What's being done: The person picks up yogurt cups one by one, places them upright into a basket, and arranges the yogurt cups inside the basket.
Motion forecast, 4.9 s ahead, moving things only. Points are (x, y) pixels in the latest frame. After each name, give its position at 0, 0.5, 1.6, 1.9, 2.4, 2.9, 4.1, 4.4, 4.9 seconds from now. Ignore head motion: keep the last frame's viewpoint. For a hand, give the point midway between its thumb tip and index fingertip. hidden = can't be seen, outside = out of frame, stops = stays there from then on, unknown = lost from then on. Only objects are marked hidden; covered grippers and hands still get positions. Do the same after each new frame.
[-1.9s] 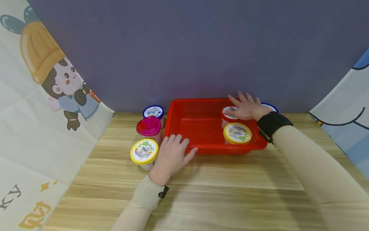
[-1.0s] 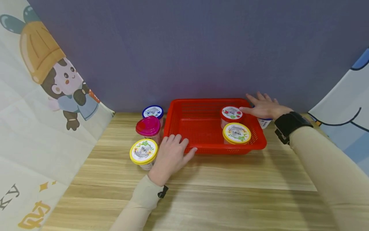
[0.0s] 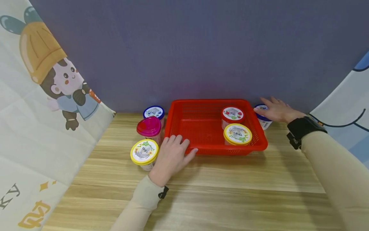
blue-lidded yogurt cup: (264, 117) (264, 117) (263, 116) (262, 116) (264, 118) (268, 121) (272, 126) (273, 126) (276, 123)
right hand: (263, 104) (266, 105) (262, 109) (262, 109) (261, 112) (261, 115) (265, 119) (267, 117) (270, 112)

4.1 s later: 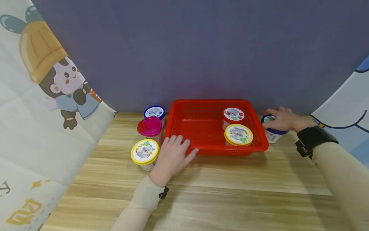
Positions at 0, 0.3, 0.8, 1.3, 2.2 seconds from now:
blue-lidded yogurt cup: (273, 128) (274, 126) (277, 122) (278, 116) (273, 109)
right hand: (267, 120) (268, 118) (272, 113) (273, 106) (266, 97)

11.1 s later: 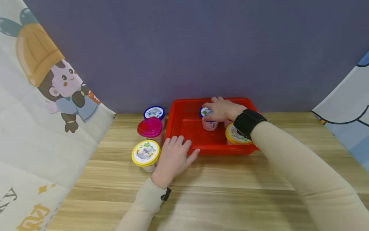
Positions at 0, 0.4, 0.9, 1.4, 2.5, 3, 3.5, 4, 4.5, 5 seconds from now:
right hand: (205, 114) (207, 112) (212, 111) unknown

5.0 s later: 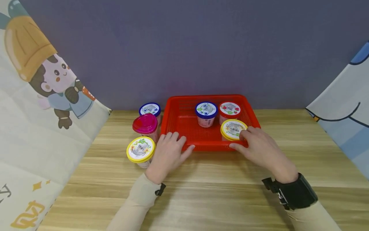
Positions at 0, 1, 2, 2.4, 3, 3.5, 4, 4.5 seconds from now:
left hand: (190, 146) (191, 145) (172, 137) (162, 137) (158, 144) stops

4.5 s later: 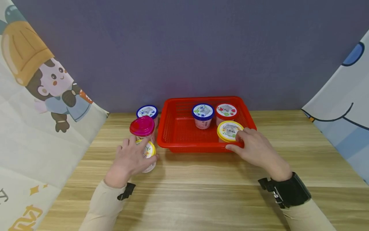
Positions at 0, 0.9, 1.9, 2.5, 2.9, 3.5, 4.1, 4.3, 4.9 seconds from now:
yellow-lidded yogurt cup: (145, 155) (145, 147) (146, 134) (156, 124) (162, 119) (172, 116) (180, 116) (184, 117) (194, 123)
left hand: (155, 146) (152, 141) (154, 128) (164, 117) (170, 112) (181, 108) (191, 109) (195, 111) (206, 116)

